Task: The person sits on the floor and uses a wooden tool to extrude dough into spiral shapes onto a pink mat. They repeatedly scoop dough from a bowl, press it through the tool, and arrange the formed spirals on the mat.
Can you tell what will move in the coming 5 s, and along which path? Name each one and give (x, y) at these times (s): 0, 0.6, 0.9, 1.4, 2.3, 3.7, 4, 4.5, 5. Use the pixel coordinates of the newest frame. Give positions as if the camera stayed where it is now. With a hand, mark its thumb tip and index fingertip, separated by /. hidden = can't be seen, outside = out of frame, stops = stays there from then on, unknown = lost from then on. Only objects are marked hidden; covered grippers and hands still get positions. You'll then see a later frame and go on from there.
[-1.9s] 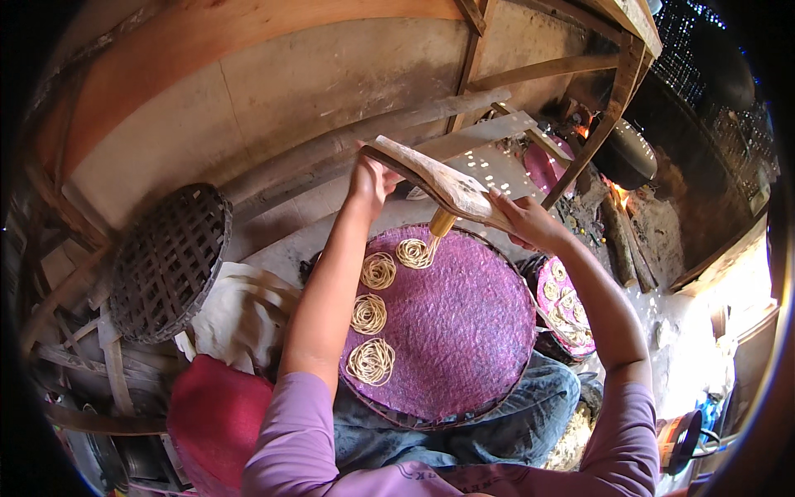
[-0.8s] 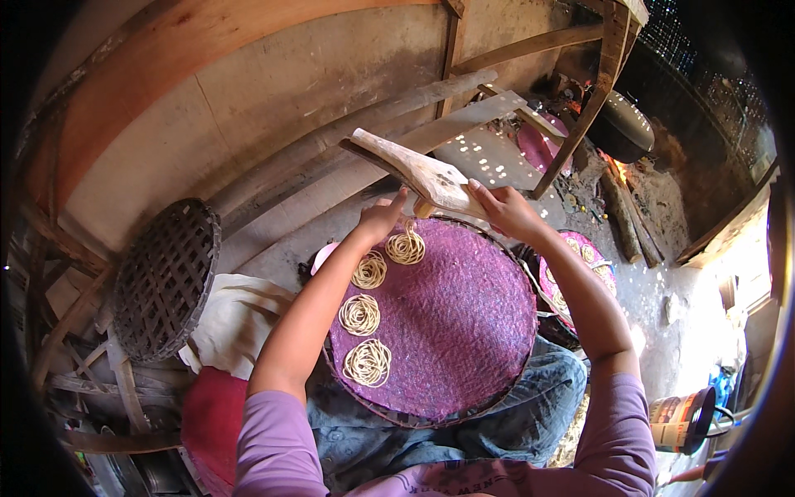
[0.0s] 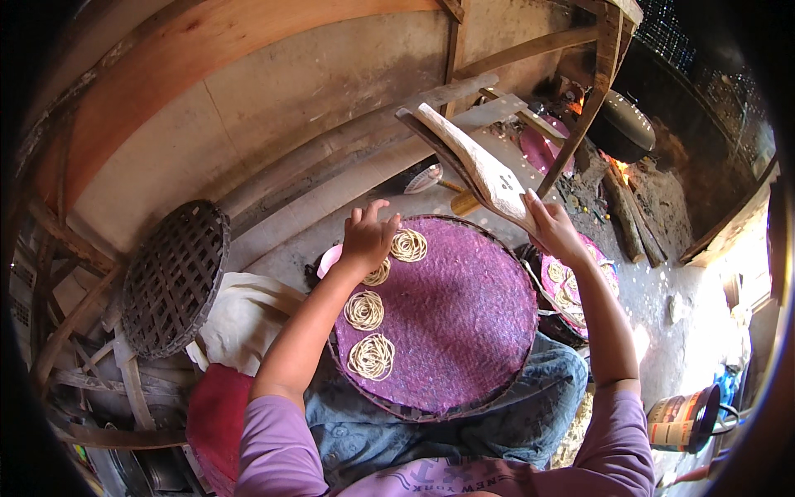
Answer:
wooden press handle with brass barrel: (472, 196) (482, 200) (485, 201) (489, 232) (560, 283) (577, 288) (578, 292) (577, 293) (573, 297)
pale wooden press plunger: (494, 183) (504, 188) (510, 192) (515, 223) (584, 268) (601, 273) (602, 276) (602, 276) (597, 280)
left hand: (390, 226)/(393, 221) (397, 224)/(398, 226) (390, 223)/(390, 229) (359, 213)/(364, 206) (335, 374)/(342, 360) (338, 376)/(351, 362) (352, 388)/(370, 377) (363, 389)/(382, 377) (353, 389)/(370, 378)
right hand: (526, 194)/(524, 230) (536, 203)/(523, 232) (539, 205)/(523, 230) (553, 235)/(537, 267) (613, 298)/(566, 319) (624, 309)/(577, 323) (624, 312)/(576, 325) (623, 313)/(575, 325) (619, 316)/(570, 331)

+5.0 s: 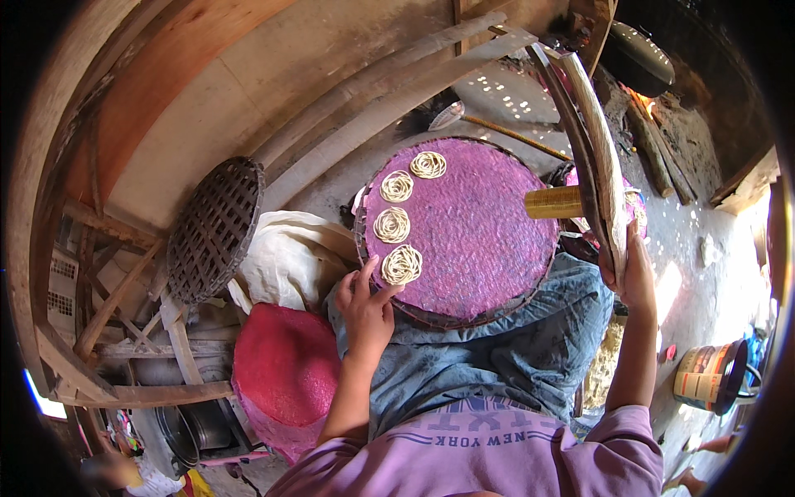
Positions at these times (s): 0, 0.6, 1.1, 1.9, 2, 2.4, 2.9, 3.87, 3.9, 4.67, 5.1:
wooden press handle with brass barrel: (586, 201) (555, 227) (574, 225) (559, 365) (590, 376) (630, 362) (638, 326) (711, 258) (712, 254) (686, 234) (712, 265)
pale wooden press plunger: (607, 184) (578, 206) (595, 206) (553, 344) (594, 354) (666, 392) (635, 362) (642, 334) (642, 333) (689, 299) (673, 218)
wooden dough spatula: hidden hidden hidden hidden hidden hidden (626, 405) (677, 353) (674, 351) (653, 335) (712, 365)
left hand: (384, 305)/(399, 291) (371, 282)/(387, 274) (375, 269)/(383, 259) (560, 380)/(559, 372) (586, 394)/(578, 390) (615, 375)/(617, 369) (645, 342)/(659, 315) (714, 252)/(707, 279) (713, 248)/(707, 276) (699, 235)/(695, 225) (713, 268)/(716, 255)
right hand: (634, 220)/(588, 238) (610, 240)/(586, 266) (621, 240)/(589, 267) (595, 321)/(575, 322) (630, 326)/(605, 310) (704, 326)/(716, 302) (654, 384)/(652, 378) (674, 384)/(680, 367) (671, 386)/(677, 368) (636, 364)/(626, 371) (692, 411)/(683, 414)

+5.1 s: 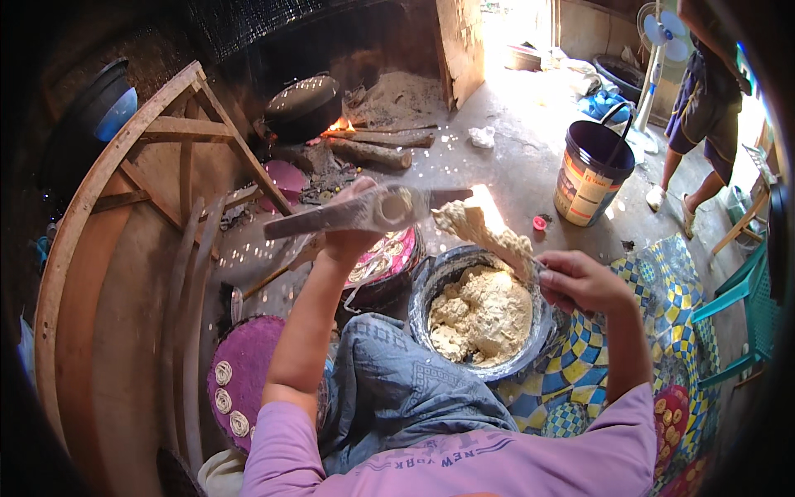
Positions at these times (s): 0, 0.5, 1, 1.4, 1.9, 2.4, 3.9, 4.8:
wooden press handle with brass barrel: (391, 207) (410, 239) (411, 198) (401, 207) (398, 215) (376, 205) (314, 434) (263, 416)
pale wooden press plunger: (311, 251) (320, 260) (381, 271) (392, 275) (336, 282) (313, 274) (267, 433) (241, 396)
wooden dough spatula: (494, 241) (458, 247) (436, 170) (401, 183) (408, 207) (421, 244) (438, 384) (438, 384)
left hand: (397, 205)/(384, 199) (422, 242)/(411, 231) (443, 196)/(435, 183) (426, 201)/(417, 195) (414, 206)/(402, 204) (379, 201)/(371, 203) (339, 436)/(316, 406) (192, 418)/(195, 401)
right hand: (539, 278)/(537, 289) (482, 259)/(470, 240) (474, 199)/(451, 170) (455, 218)/(451, 197) (454, 251)/(441, 223) (467, 279)/(457, 259) (299, 453)/(257, 406) (251, 389)/(293, 399)

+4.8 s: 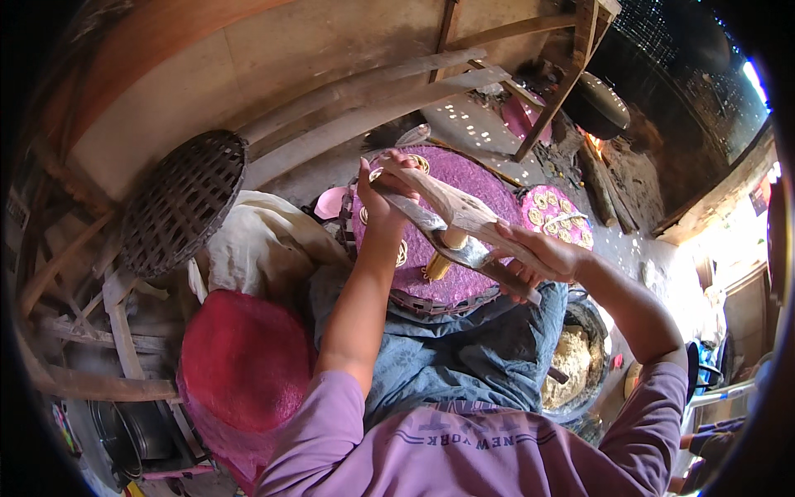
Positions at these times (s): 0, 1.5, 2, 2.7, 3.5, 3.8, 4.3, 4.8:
wooden press handle with brass barrel: (455, 247) (446, 243) (332, 318) (346, 339) (427, 236) (444, 210) (440, 200) (459, 201)
pale wooden press plunger: (463, 211) (449, 217) (349, 353) (370, 369) (450, 199) (453, 184) (446, 173) (473, 178)
left hand: (356, 154)/(391, 151) (335, 161)/(345, 171) (155, 248)/(203, 319) (175, 287)/(261, 365) (271, 117)/(339, 122) (335, 134)/(369, 135) (321, 124)/(356, 124) (349, 122)/(403, 119)
right hand: (503, 223)/(487, 266) (479, 237)/(447, 252) (459, 264)/(443, 248) (457, 265)/(445, 259) (504, 215)/(464, 266) (485, 183)/(480, 229) (484, 174)/(486, 224) (507, 206)/(511, 234)

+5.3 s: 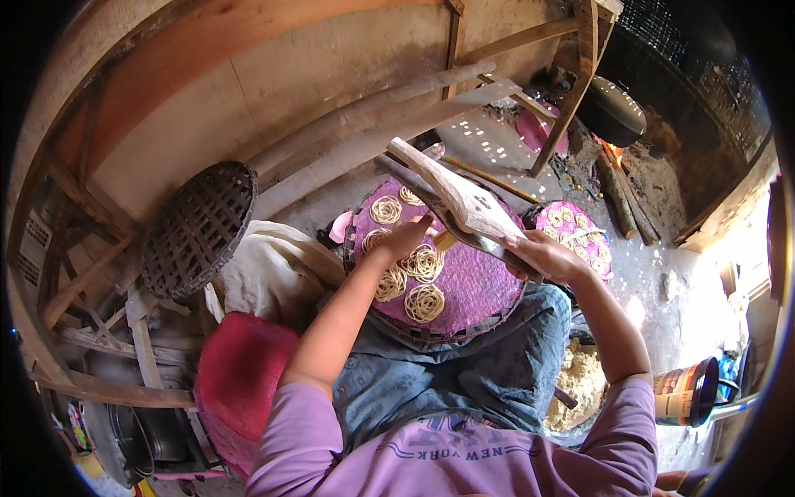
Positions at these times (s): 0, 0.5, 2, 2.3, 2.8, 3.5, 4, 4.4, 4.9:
wooden press handle with brass barrel: (453, 229) (460, 217) (539, 216) (539, 215) (539, 213) (539, 214) (536, 217) (537, 215) (506, 222)
pale wooden press plunger: (472, 206) (480, 198) (567, 214) (567, 214) (567, 214) (567, 215) (564, 216) (565, 215) (536, 209)
left hand: (429, 209)/(431, 219) (428, 219)/(416, 223) (393, 253)/(390, 262) (394, 256)/(391, 264) (395, 259)/(392, 264) (395, 263)/(396, 268) (402, 239)/(402, 240) (401, 240)/(398, 242) (376, 125)/(415, 124)
right hand: (507, 236)/(510, 262) (508, 235)/(506, 254) (578, 260)/(542, 247) (578, 259)/(541, 252) (579, 258)/(542, 251) (581, 259)/(542, 250) (578, 260)/(540, 250) (577, 260)/(542, 252) (563, 261)/(522, 262)

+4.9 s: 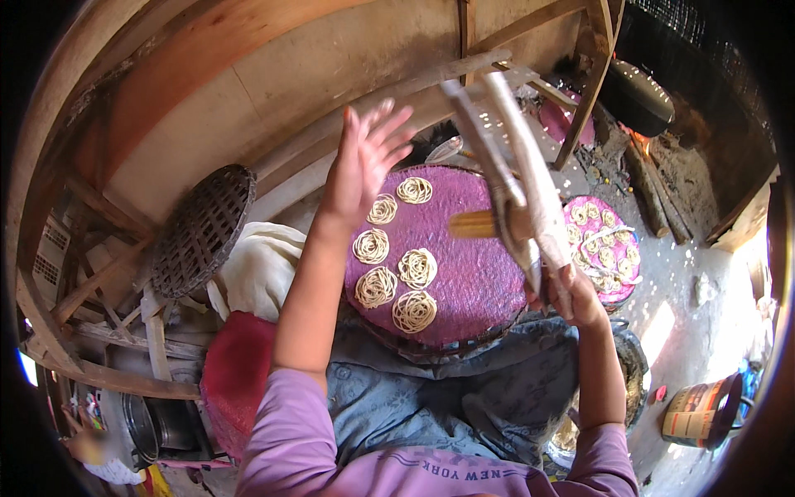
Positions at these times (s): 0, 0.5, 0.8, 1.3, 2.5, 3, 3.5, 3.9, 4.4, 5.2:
wooden press handle with brass barrel: (507, 221) (427, 197) (425, 198) (435, 197) (469, 191) (481, 287) (472, 279) (498, 287) (496, 285) (493, 282)
pale wooden press plunger: (543, 205) (431, 171) (428, 169) (447, 172) (493, 175) (493, 263) (488, 252) (515, 266) stops
left hand: (343, 118)/(396, 114) (326, 131)/(347, 133) (320, 130)/(337, 135) (338, 122)/(358, 128) (418, 213)/(408, 177) (362, 169)/(391, 194) (350, 161)/(377, 188) (387, 165)/(423, 182) (479, 245)/(490, 261) (464, 315)/(463, 259)
right hand: (573, 268)/(529, 267) (463, 167)/(474, 218) (454, 165)/(476, 218) (477, 172)/(489, 213) (526, 201)/(518, 224) (530, 266)/(533, 320) (523, 261)/(539, 316) (547, 274)/(551, 318) (554, 281)/(540, 303) (553, 324)/(546, 303)

